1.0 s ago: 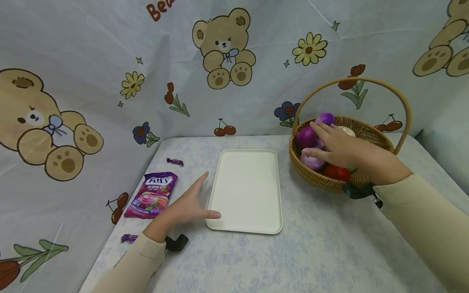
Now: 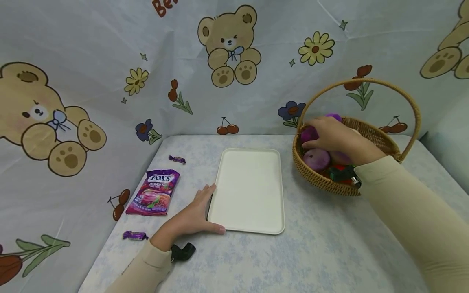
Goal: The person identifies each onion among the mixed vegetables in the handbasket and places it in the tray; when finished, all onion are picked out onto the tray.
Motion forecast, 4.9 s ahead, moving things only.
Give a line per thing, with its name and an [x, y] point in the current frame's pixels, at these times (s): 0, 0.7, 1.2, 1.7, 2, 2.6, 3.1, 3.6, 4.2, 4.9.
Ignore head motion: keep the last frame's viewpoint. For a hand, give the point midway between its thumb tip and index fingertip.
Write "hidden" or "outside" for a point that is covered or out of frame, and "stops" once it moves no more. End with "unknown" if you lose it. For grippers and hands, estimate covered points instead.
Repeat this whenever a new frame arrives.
round magenta onion: [309, 135] [312, 136] [317, 135] [299, 153] [274, 188] [269, 212] [274, 215] stops
right hand: [307, 137] [312, 134] [321, 132] [309, 154] [282, 186] [273, 210] [275, 205] [277, 197] [310, 150] [347, 129]

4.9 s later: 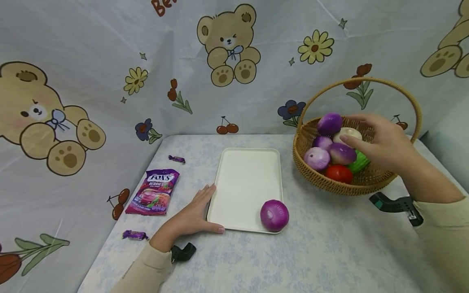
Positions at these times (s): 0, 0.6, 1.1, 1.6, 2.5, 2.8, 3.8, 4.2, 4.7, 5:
oval purple and white onion: [341, 153] [341, 153] [341, 153] [340, 152] [329, 141] [308, 144] [270, 188] [268, 190] [263, 192] [268, 190]
right hand: [347, 128] [343, 140] [337, 149] [338, 151] [331, 140] [309, 145] [270, 186] stops

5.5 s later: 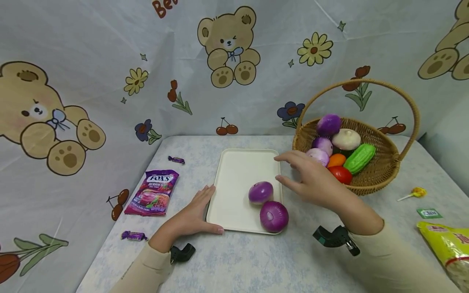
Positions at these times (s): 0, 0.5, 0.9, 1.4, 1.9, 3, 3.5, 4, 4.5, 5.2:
dark violet onion: [328, 125] [328, 125] [328, 125] [328, 125] [329, 126] [326, 122] [315, 126] [290, 144] [268, 163] [267, 170]
right hand: [279, 170] [304, 135] [323, 116] [328, 112] [328, 113] [326, 119] [314, 124] [289, 142] [265, 162] [266, 167]

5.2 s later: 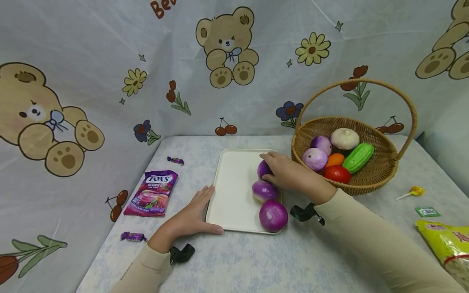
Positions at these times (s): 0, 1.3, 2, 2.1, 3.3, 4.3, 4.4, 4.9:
dark violet onion: [266, 170] [259, 161] stops
pale lilac onion: [314, 159] [314, 159] [314, 159] [314, 159] [314, 159] [317, 154] [320, 149] [301, 142]
right hand: [265, 167] [280, 148] [324, 125] [323, 126] [314, 159] [318, 154] [321, 150] [305, 144]

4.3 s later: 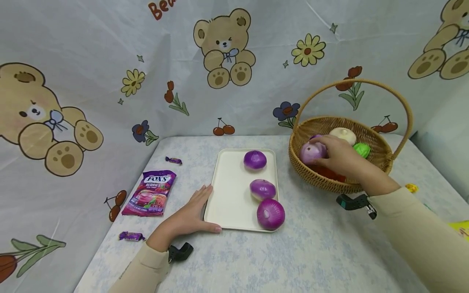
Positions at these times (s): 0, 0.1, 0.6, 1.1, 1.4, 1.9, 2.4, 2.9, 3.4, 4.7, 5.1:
pale lilac onion: [313, 153] [316, 148] [297, 141] [247, 182] [237, 197] [237, 206] stops
right hand: [314, 153] [317, 149] [301, 142] [249, 183] [237, 198] [236, 205] [239, 203] [245, 190] [271, 158] [333, 122] [335, 133]

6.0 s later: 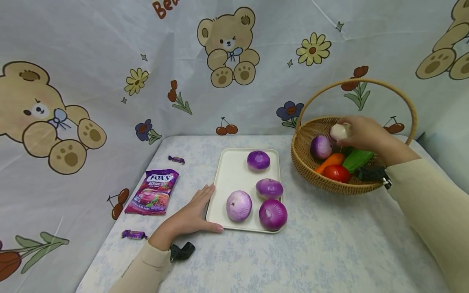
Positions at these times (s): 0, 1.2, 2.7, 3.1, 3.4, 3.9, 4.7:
white onion: [341, 133] [260, 156] [239, 181] stops
right hand: [342, 133] [259, 160] [256, 158] [284, 142] [308, 130] [322, 119] [319, 136]

